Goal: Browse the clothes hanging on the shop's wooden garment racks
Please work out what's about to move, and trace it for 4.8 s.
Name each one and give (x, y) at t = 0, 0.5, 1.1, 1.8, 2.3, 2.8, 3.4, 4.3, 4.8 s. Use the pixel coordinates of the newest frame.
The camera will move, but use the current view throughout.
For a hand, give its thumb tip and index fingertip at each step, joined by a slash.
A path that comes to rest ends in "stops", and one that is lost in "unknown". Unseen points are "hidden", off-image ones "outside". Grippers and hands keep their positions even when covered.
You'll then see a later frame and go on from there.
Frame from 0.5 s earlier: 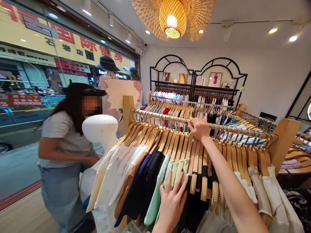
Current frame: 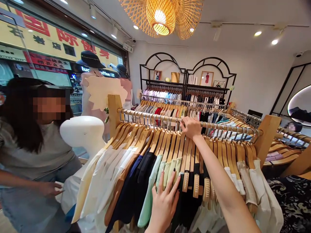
left hand: (172, 190)/(181, 176) (172, 190)/(181, 176) (172, 190)/(181, 176) (168, 192)/(174, 177) (160, 189)/(158, 174) (153, 184)/(146, 172) (153, 178)/(146, 165) (155, 181)/(152, 169) (155, 183)/(155, 169)

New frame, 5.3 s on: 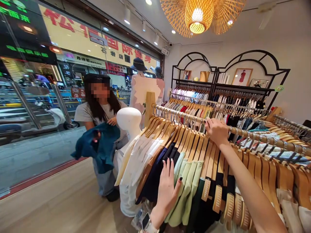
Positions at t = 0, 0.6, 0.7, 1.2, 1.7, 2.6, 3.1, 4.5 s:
left hand: (179, 176)/(172, 160) (172, 171)/(169, 158) (168, 168)/(167, 157) (171, 171)/(171, 156) (173, 173)/(178, 160) (171, 172)/(175, 159) (171, 174)/(176, 159) (171, 178)/(175, 162)
right hand: (207, 123)/(207, 118) (196, 169)/(194, 159) (197, 174)/(196, 164) (196, 178)/(200, 165) (197, 180)/(199, 165) (197, 183)/(200, 167) (194, 182)/(200, 167) (192, 185)/(201, 174)

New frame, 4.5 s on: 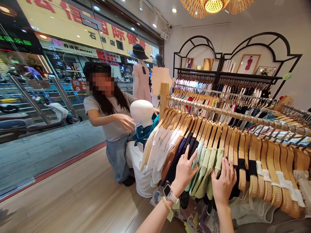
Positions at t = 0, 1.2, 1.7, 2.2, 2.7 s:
left hand: (194, 164)/(197, 150) (209, 114)/(213, 104) (216, 115)/(220, 107) stops
right hand: (216, 169)/(224, 159) (218, 164)/(221, 153) (217, 180)/(220, 172) (220, 181)/(220, 171) (223, 184)/(224, 172)

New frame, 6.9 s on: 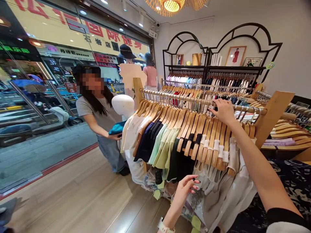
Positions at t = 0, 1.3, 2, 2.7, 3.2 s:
left hand: (194, 179)/(197, 177) (212, 164)/(213, 167) (214, 166)/(212, 164) (199, 164)/(199, 163) (215, 167)/(214, 168)
right hand: (210, 107)/(213, 100) (219, 107)/(219, 101) (222, 109)/(221, 102) stops

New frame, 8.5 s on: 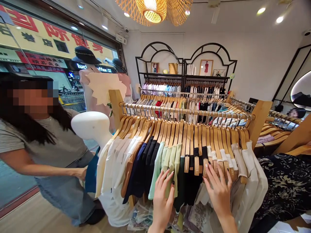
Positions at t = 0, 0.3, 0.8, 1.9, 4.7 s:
left hand: (171, 185)/(173, 173) (170, 186)/(173, 174) (172, 184)/(172, 173) (206, 173)/(204, 175) (236, 192)/(238, 218)
right hand: (207, 177)/(206, 167) (210, 180)/(207, 171) (217, 188)/(215, 190) (224, 175)/(217, 180) (229, 195)/(221, 190)

